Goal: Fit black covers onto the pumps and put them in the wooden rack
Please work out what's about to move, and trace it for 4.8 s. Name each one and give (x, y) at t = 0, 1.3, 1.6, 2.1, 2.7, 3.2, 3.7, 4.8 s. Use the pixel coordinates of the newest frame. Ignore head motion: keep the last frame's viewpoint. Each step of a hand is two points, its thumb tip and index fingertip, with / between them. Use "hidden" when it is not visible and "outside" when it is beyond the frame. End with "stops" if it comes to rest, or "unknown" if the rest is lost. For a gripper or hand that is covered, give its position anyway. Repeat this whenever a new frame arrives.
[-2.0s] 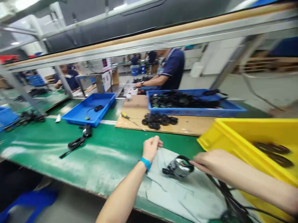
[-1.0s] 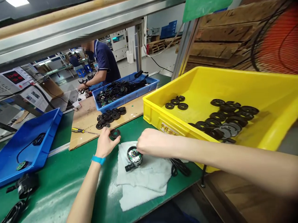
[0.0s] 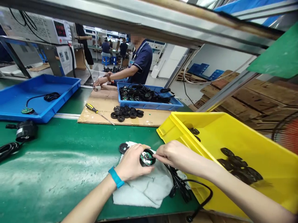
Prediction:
black pump with power cable: (147, 159) (148, 158) (151, 158) (149, 158) (156, 160) (154, 158) stops
round black ribbed cover: (123, 148) (149, 153) (152, 154) (146, 146) (156, 160) (154, 159) (157, 157) (154, 155)
left hand: (154, 168)/(152, 149) (152, 159)/(151, 146) (156, 162)/(152, 147) (147, 151)/(140, 136) (157, 166)/(152, 149) (155, 164)/(150, 149) (159, 165)/(154, 146) (158, 158)/(154, 146)
right hand: (154, 153)/(164, 161) (156, 153)/(160, 155) (156, 153)/(158, 153) (155, 151)/(157, 153) (156, 151)/(156, 151) (161, 150)/(159, 150) (166, 153)/(163, 155) (165, 150)/(161, 152)

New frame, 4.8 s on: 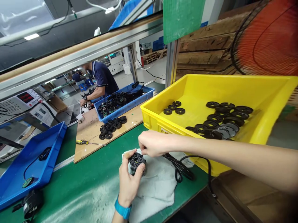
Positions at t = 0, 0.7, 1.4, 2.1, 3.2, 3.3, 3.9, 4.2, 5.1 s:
left hand: (141, 162)/(136, 152) (131, 159)/(133, 151) (130, 162)/(132, 153) (128, 158)/(129, 155) (128, 158)/(133, 151) stops
right hand: (144, 151)/(145, 154) (142, 152)/(143, 154) (145, 175)/(141, 165) (132, 156)/(126, 154) (129, 159)/(125, 151) (128, 162)/(125, 151) (129, 166)/(123, 151) (130, 160)/(125, 150) (132, 155)/(127, 149)

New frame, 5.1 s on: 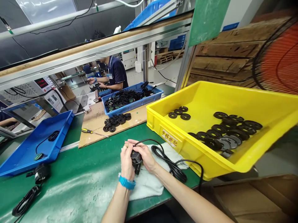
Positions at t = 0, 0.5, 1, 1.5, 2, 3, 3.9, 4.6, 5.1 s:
black pump with power cable: (136, 159) (136, 160) (137, 161) (136, 161) (135, 159) (136, 159) (133, 156) (128, 163) (127, 166)
round black ribbed cover: (136, 154) (134, 152) (134, 153) (136, 156) (134, 154) (134, 153) (131, 150) (128, 151) (128, 155)
left hand: (133, 144)/(134, 148) (134, 152)/(135, 145) (133, 152)/(133, 146) (134, 148)/(135, 150) (132, 147)/(134, 151) (137, 152)/(135, 146) (138, 152)/(130, 142) (122, 147)/(133, 151) (120, 150)/(133, 153)
right hand: (133, 148)/(129, 142) (134, 150)/(131, 142) (135, 152)/(130, 144) (135, 151)/(129, 143) (135, 148)/(129, 145) (136, 149)/(129, 147) (139, 146)/(130, 140) (124, 138)/(122, 141) (121, 134)/(120, 146)

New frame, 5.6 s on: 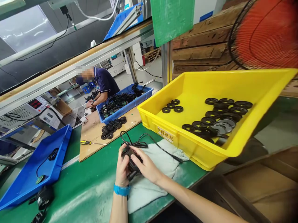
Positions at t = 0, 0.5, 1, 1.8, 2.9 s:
black pump with power cable: (132, 162) (137, 162) (139, 164) stops
round black ribbed cover: (128, 153) (136, 158) (137, 161) (135, 158) (137, 161)
left hand: (127, 154)/(126, 145) (145, 163)/(136, 149) (131, 156)/(131, 154) (129, 154)/(134, 152) (128, 155)/(137, 155)
right hand: (132, 155)/(128, 146) (139, 153)/(131, 148) (138, 156)/(128, 151) (130, 154)/(123, 155) (136, 153)/(141, 156)

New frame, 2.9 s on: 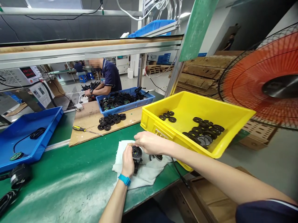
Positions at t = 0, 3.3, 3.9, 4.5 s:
black pump with power cable: (137, 156) (81, 178) (71, 199) (75, 191)
round black ribbed cover: (136, 152) (78, 174) (68, 195) (72, 194)
left hand: (130, 145)/(137, 148) (88, 164)/(79, 167) (79, 183)/(68, 187) (81, 185)/(69, 189)

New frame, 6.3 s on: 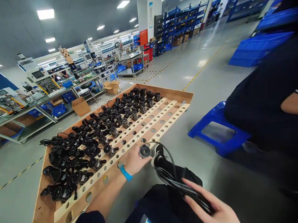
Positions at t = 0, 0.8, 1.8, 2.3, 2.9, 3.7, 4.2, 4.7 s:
black pump with power cable: (145, 152) (119, 138) (111, 150) (108, 152) (108, 151) (110, 151) (109, 152) (107, 149)
round black ribbed cover: (145, 151) (119, 136) (111, 143) (105, 150) stops
left hand: (150, 157)/(145, 144) (124, 135)/(117, 135) (123, 144)/(119, 142) (140, 152)/(140, 156) (109, 133)/(109, 134) (118, 138)/(116, 139) (111, 140)/(111, 134) (103, 137)/(104, 129)
right hand: (178, 186)/(174, 173) (133, 133)/(129, 127) (133, 127)/(134, 127) unknown

